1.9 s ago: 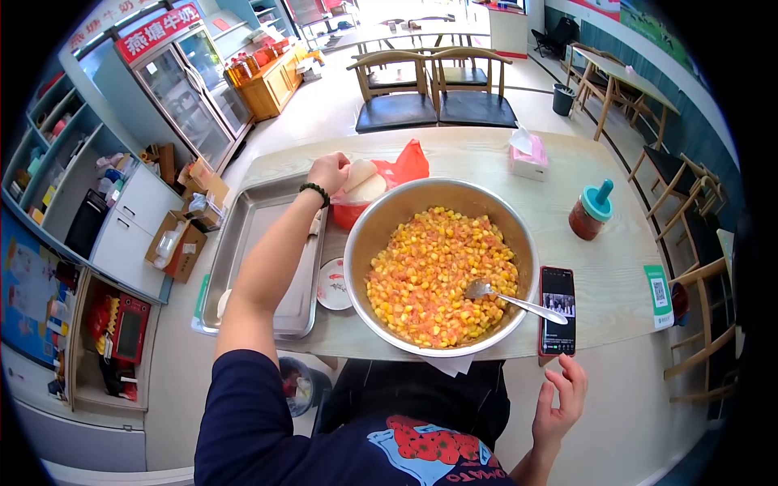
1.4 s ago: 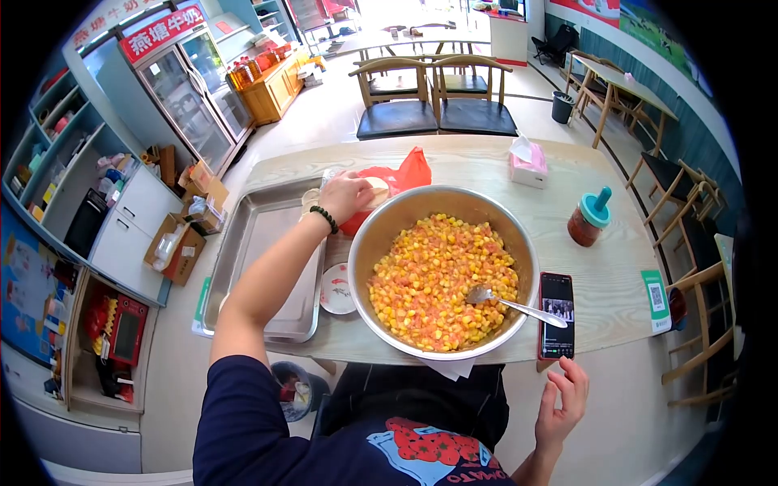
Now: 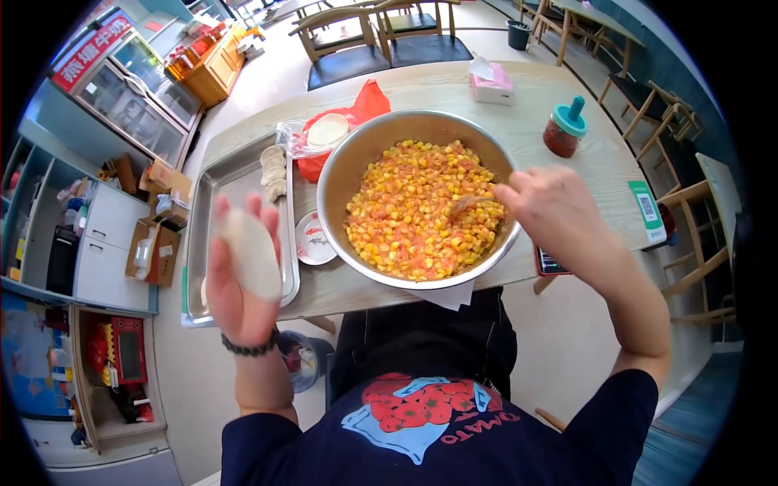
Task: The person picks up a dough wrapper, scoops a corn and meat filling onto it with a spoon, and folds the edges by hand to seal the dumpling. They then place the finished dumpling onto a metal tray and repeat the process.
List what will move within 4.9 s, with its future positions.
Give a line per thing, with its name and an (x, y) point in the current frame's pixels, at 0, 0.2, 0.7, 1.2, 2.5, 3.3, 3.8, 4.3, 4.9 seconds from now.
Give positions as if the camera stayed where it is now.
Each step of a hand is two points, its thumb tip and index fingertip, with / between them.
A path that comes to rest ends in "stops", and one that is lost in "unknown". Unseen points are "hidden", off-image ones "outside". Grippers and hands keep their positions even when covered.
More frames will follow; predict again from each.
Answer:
round dough wrapper: (252, 253) (340, 309) (353, 331) (384, 261) (412, 207) (409, 220) (389, 221) (243, 294) (269, 330)
metal spoon: (484, 199) (471, 153) (456, 255) (465, 192) (476, 196) (449, 219) (478, 198) (492, 215) (506, 231)
left hand: (212, 252)/(229, 194) (306, 278)/(341, 258) (335, 312)/(365, 289) (352, 231)/(392, 219) (375, 183)/(419, 170) (372, 184)/(421, 177) (345, 185)/(402, 172) (209, 285)/(239, 263) (228, 302)/(273, 296)
right hand: (523, 207)/(507, 191) (500, 173)/(481, 158) (489, 260)/(467, 253) (517, 205)/(487, 200) (512, 241)/(495, 216) (516, 248)/(488, 226) (515, 240)/(485, 222) (414, 298)/(390, 257) (256, 369)/(247, 327)

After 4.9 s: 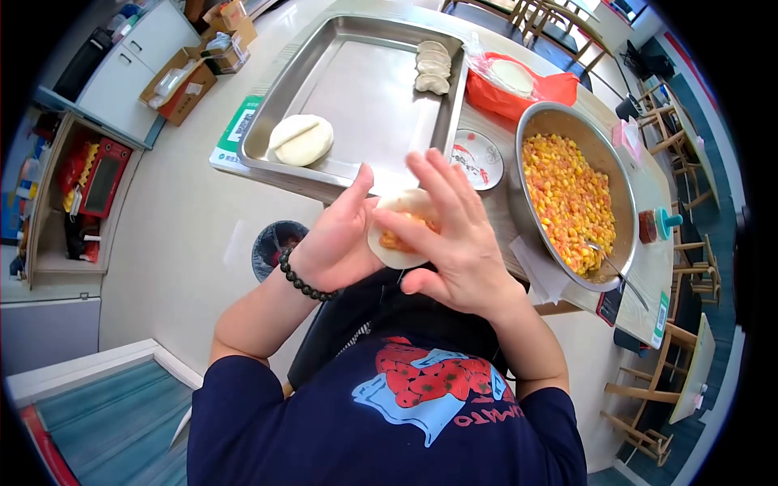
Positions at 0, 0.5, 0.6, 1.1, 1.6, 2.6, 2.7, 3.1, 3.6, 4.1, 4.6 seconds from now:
round dough wrapper: (404, 230) (455, 245) (475, 254) (536, 289) (599, 346) (613, 334) (613, 331) (611, 333) (608, 335) (607, 338) (601, 340)
left hand: (361, 163)/(436, 193) (432, 181)/(489, 214) (458, 190)/(507, 223) (546, 233)/(563, 270) (579, 383)/(600, 339) (606, 352)/(627, 327) (607, 349)/(630, 325) (601, 353)/(613, 329) (617, 342)/(613, 338) (612, 347)/(608, 340) (608, 350)/(604, 345)
right hand: (396, 280)/(393, 212) (504, 329)/(507, 246) (520, 331)/(528, 253) (521, 392)/(534, 329) (595, 357)/(612, 351) (610, 343)/(624, 342) (609, 341)/(622, 341) (613, 348)/(628, 349) (602, 357)/(617, 356) (603, 360)/(617, 360) (598, 356)/(613, 355)

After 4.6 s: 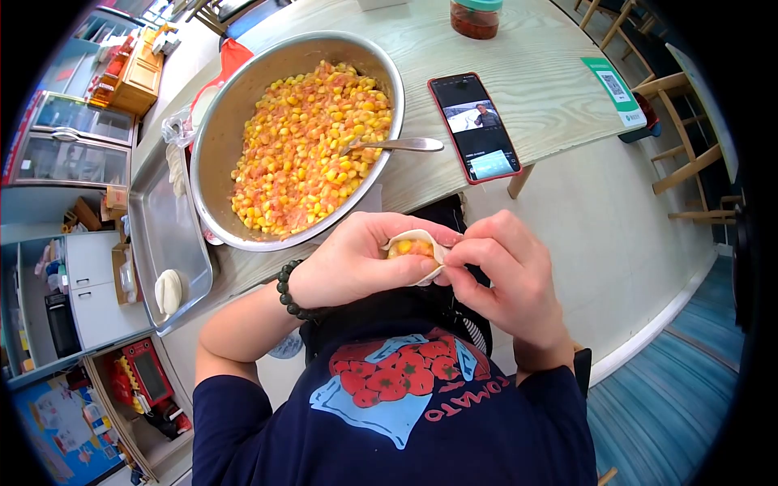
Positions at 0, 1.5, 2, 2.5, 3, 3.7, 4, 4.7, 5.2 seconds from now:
round dough wrapper: (416, 254) (435, 243) (441, 239) (438, 243) (433, 248) (422, 257) (416, 266) (413, 269) (385, 262)
left hand: (432, 262)/(452, 244) (439, 237)/(463, 220) (432, 242)/(462, 217) (431, 241)/(461, 221) (420, 235)/(454, 213) (420, 211)/(464, 230) (418, 217)/(459, 241) (410, 211)/(458, 246) (387, 210)/(433, 216)
right hand: (452, 267)/(460, 256) (462, 260)/(472, 251) (465, 263)/(477, 249) (464, 248)/(473, 243) (448, 247)/(457, 240) (441, 253)/(448, 239) (440, 257)/(443, 243) (420, 270)/(418, 249) (420, 262)/(423, 240)

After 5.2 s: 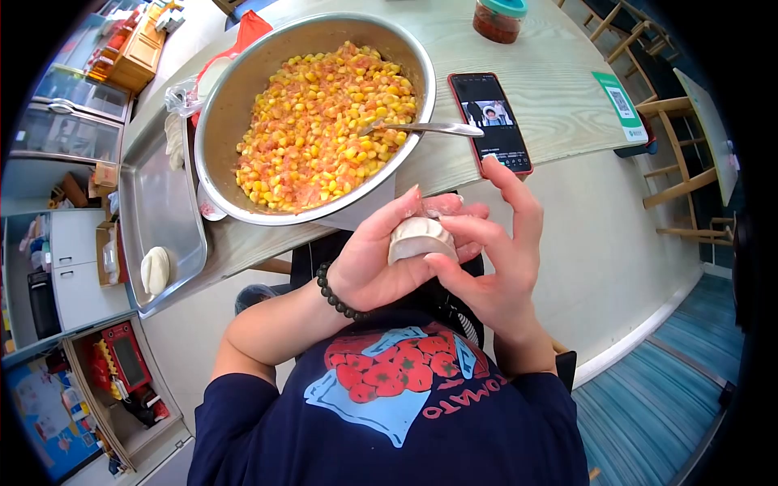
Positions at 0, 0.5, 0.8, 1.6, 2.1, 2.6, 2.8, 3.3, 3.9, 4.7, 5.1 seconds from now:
round dough wrapper: (421, 241) (419, 248) (419, 255) (398, 271) (248, 267) (246, 275) (229, 269) (181, 169) stops
round dough wrapper: (213, 75) (213, 75) (213, 75) (213, 75) (213, 75) (213, 75) (213, 75) (213, 75) (213, 75) (221, 68) (133, 96)
left hand: (412, 192)/(459, 202) (413, 182)/(480, 216) (409, 179)/(481, 232) (336, 198)/(443, 232) (215, 239)/(257, 230) (214, 251)/(271, 237) (179, 241)/(242, 226) (185, 171)/(187, 159) (165, 122)/(162, 114) (220, 78)/(217, 78) (103, 101)/(128, 81)
right hand: (443, 247)/(452, 223) (445, 252)/(446, 244) (431, 265)/(434, 252) (405, 285)/(413, 238) (287, 262)/(273, 254) (273, 270)/(260, 268) (254, 295)/(255, 250) (393, 228)/(411, 182) (419, 215)/(416, 199) (442, 227)/(443, 215) (384, 280)/(381, 270)

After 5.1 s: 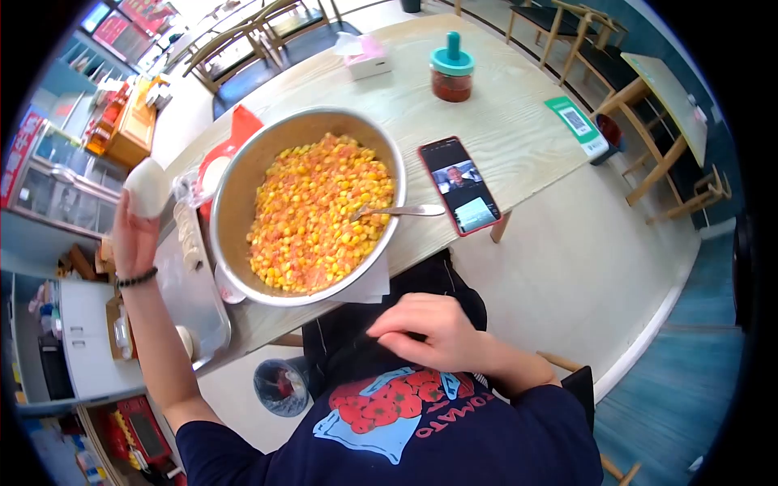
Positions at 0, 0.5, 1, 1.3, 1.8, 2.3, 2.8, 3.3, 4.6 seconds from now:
round dough wrapper: (147, 188) (197, 374) (205, 382) (208, 375) (211, 379) (200, 369) (214, 345) (223, 331) (244, 314)
metal spoon: (395, 210) (395, 210) (395, 210) (395, 210) (395, 210) (395, 210) (395, 210) (372, 207) (369, 193)
left hand: (122, 192)/(142, 174) (177, 388)/(189, 366) (206, 392)/(197, 366) (211, 384)/(201, 358) (210, 393)/(202, 360) (172, 373)/(184, 345) (179, 348)/(197, 316) (195, 336)/(213, 306) (202, 310)/(234, 283)
right hand: (386, 339)/(382, 332) (193, 376)/(189, 368) (236, 311)/(226, 290) (213, 417)/(194, 383) (221, 315)/(224, 292) (224, 410)/(197, 363) (242, 388)/(216, 337) (397, 210)/(375, 200) (385, 182)/(381, 189)

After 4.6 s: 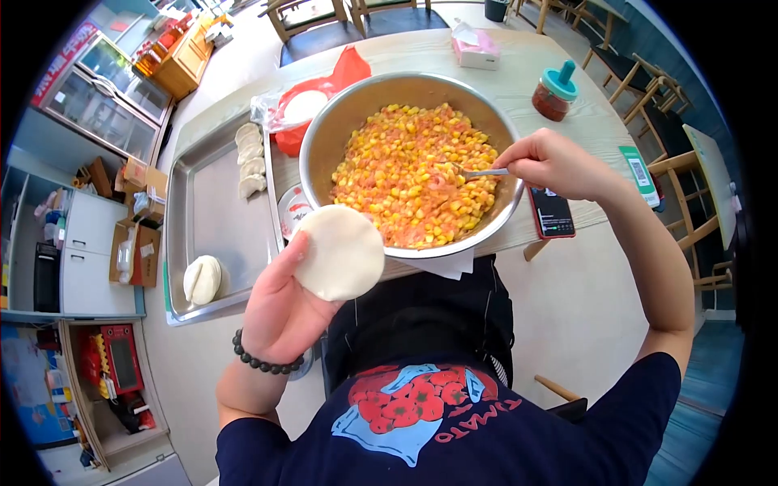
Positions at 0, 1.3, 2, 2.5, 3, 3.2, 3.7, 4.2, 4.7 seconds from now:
round dough wrapper: (338, 253) (421, 168) (401, 155) (402, 146) (402, 138) (402, 135) (423, 146) (397, 120) (448, 172)
metal spoon: (484, 173) (474, 156) (485, 182) (520, 157) (506, 158) (516, 168) (511, 153) (514, 181) hidden
left hand: (297, 232)/(341, 213) (373, 136)/(425, 128) (352, 137)/(404, 118) unknown
right hand: (516, 167)/(502, 172) (527, 181)/(504, 157) (544, 206)/(515, 185) (574, 189)/(558, 159) (555, 188)/(543, 164) (557, 193)/(544, 171) (561, 178)/(547, 157) (549, 198)/(538, 181) (477, 190)/(484, 177)

